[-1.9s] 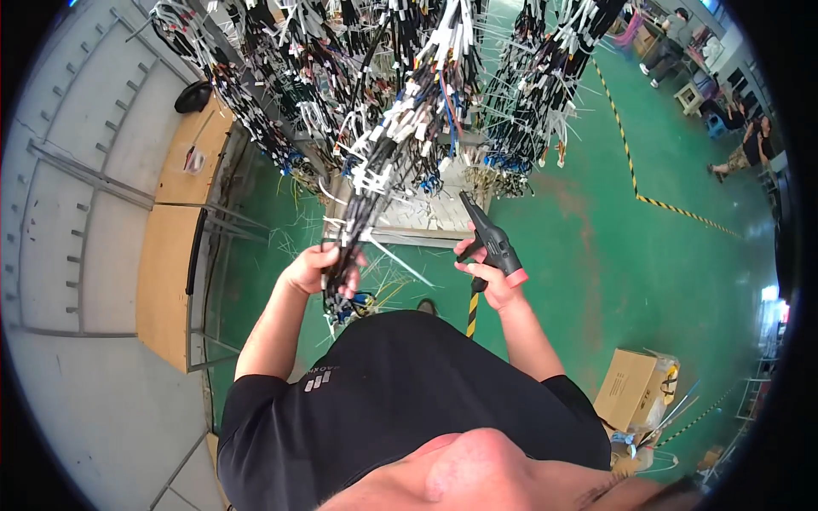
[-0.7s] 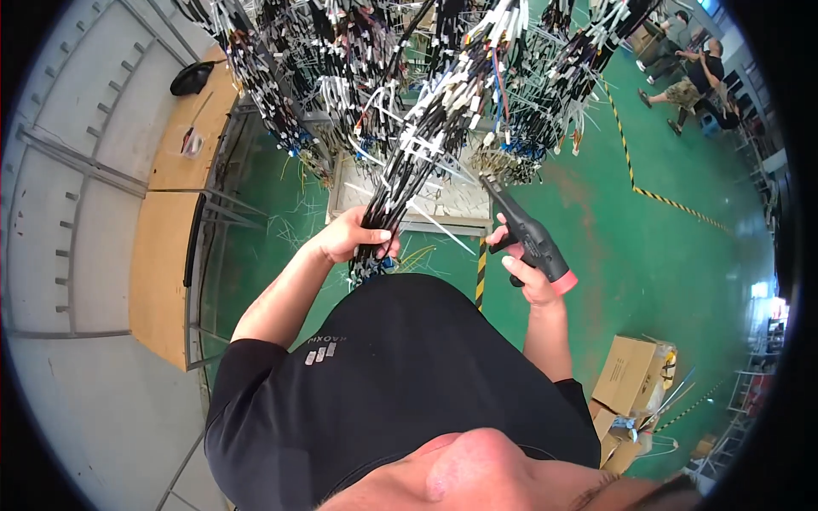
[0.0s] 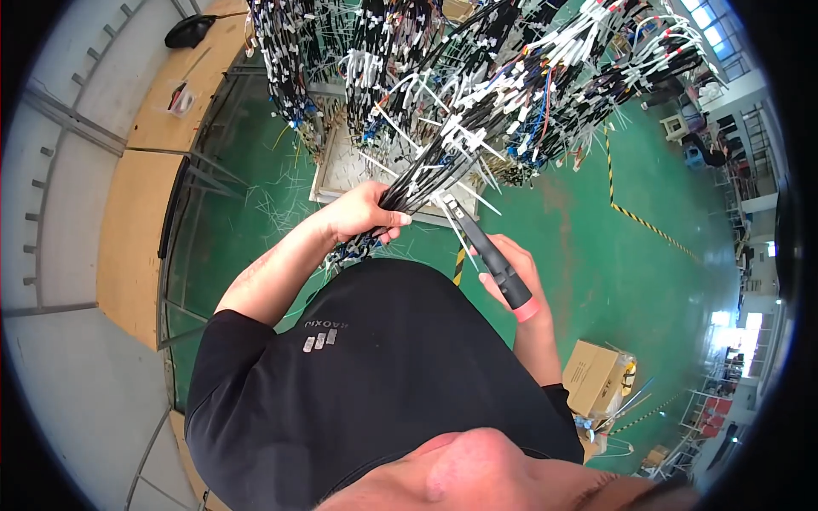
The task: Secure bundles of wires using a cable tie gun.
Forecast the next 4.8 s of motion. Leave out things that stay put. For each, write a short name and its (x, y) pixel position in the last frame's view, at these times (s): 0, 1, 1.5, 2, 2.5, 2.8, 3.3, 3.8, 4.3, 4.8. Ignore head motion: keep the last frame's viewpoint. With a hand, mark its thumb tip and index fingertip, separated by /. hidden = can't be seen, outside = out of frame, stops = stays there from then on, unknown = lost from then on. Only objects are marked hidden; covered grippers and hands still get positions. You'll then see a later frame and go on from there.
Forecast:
black cable tie gun with red cap: (493, 259) (493, 260) (468, 261) (486, 262) (500, 261) (458, 271) (460, 273) (507, 240) (515, 236) (511, 221)
black wire bundle with white ties: (467, 141) (465, 135) (469, 137) (466, 134) (453, 133) (460, 141) (460, 141) (449, 136) (453, 128) (455, 121)
left hand: (409, 220)/(401, 221) (411, 226)/(402, 226) (416, 229)/(405, 229) (416, 224)/(407, 224) (402, 212)/(400, 216) (426, 234)/(414, 215) (428, 229)/(417, 213) (411, 209)/(410, 208) (413, 208)/(406, 203) (414, 198)/(406, 199)
right hand: (483, 277)/(478, 243) (484, 284)/(479, 252) (474, 271)/(470, 232) (468, 268)/(484, 257) (479, 276)/(481, 244) (463, 272)/(459, 247) (467, 269)/(466, 243) (487, 257)/(491, 230) (494, 254)/(491, 226) (492, 244)/(486, 215)

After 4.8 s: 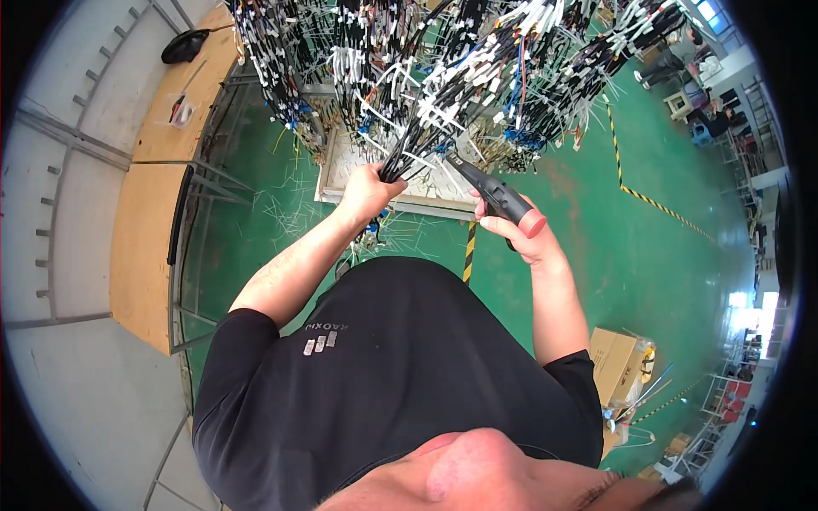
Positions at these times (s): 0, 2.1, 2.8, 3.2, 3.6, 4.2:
black cable tie gun with red cap: (501, 198) (482, 232) (501, 230) (522, 236) (515, 234) (496, 213)
black wire bundle with white ties: (438, 105) (430, 121) (424, 122) (432, 118) (436, 122) (445, 127)
left hand: (404, 184)/(396, 186) (410, 183)/(412, 187) (404, 188)/(410, 192) (405, 189)/(405, 192) (403, 190)/(413, 191) (427, 211)/(433, 195)
right hand: (483, 223)/(475, 194) (457, 255)/(452, 225) (477, 253)/(474, 224) (496, 258)/(494, 229) (487, 256)/(487, 223) (469, 246)/(459, 205)

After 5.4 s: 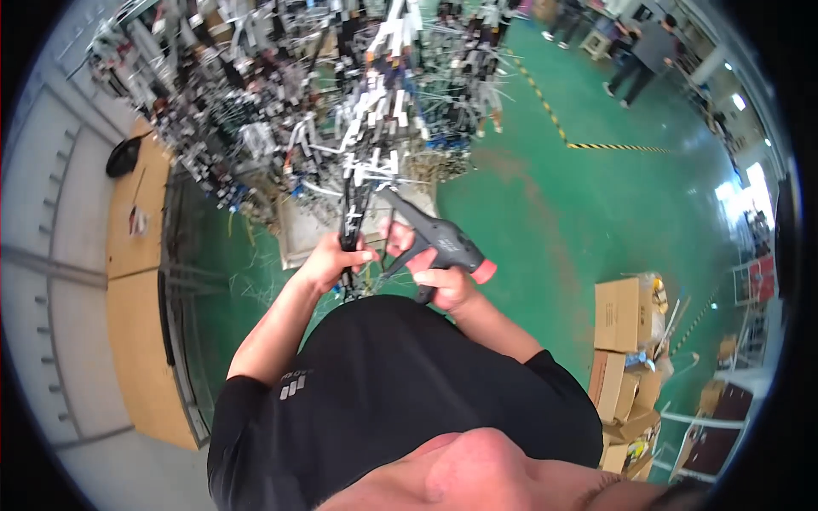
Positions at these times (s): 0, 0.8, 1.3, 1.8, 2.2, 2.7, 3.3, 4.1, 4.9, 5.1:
black cable tie gun with red cap: (441, 239) (440, 241) (449, 223) (450, 157) (421, 152) (402, 197) (412, 187) (398, 240) (433, 214) (427, 213)
black wire bundle with white ties: (368, 147) (361, 155) (349, 153) (360, 142) (356, 135) (360, 127) (362, 125) (351, 142) stops
left hand: (371, 258)/(361, 252) (370, 256)/(360, 251) (336, 240)/(345, 249) (348, 234)/(346, 242) (340, 231)/(328, 232) (326, 237)/(323, 230) (328, 235)/(324, 230) (346, 226)/(333, 231) (342, 223)/(359, 241) (345, 223)/(359, 241)
right hand: (424, 280)/(406, 246) (418, 280)/(402, 244) (425, 247)/(417, 210) (446, 192)/(425, 162) (427, 188)/(403, 167) (399, 215)/(394, 189) (396, 213)/(401, 193) (416, 228)/(397, 211) (419, 248)/(403, 222) (417, 247)/(399, 222)

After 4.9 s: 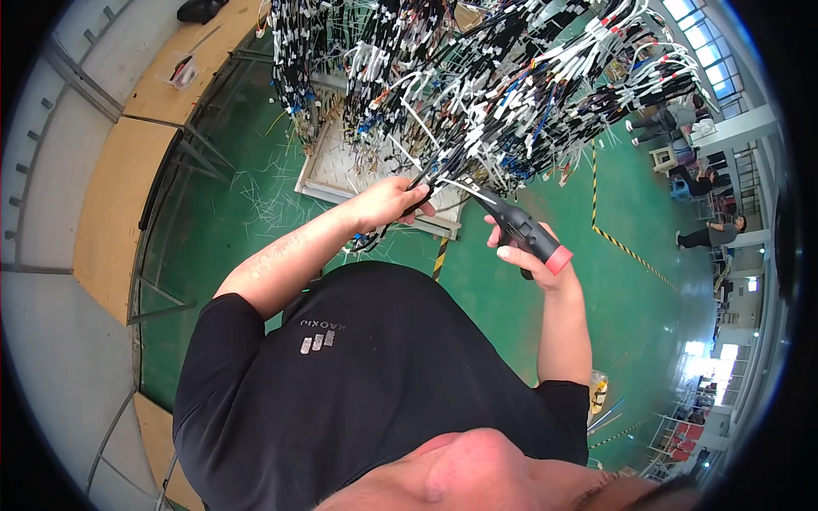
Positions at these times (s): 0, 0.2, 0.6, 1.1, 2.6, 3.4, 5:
black cable tie gun with red cap: (524, 231) (523, 228) (505, 219) (492, 222) (531, 210) (513, 196) (533, 209)
black wire bundle with white ties: (483, 128) (483, 124) (491, 127) (493, 126) (466, 121) (474, 114) (465, 116)
left hand: (429, 187)/(429, 211) (429, 188)/(427, 210) (437, 197)/(431, 211) (431, 198)/(420, 201) (401, 165)/(401, 187) (410, 169)/(406, 185) (397, 162)/(401, 179)
right hand: (498, 252)/(491, 220) (500, 251)/(491, 219) (487, 248)/(490, 230) (471, 246)/(473, 225) (507, 223)/(507, 191) (493, 215)/(489, 184) (507, 214)/(513, 186)

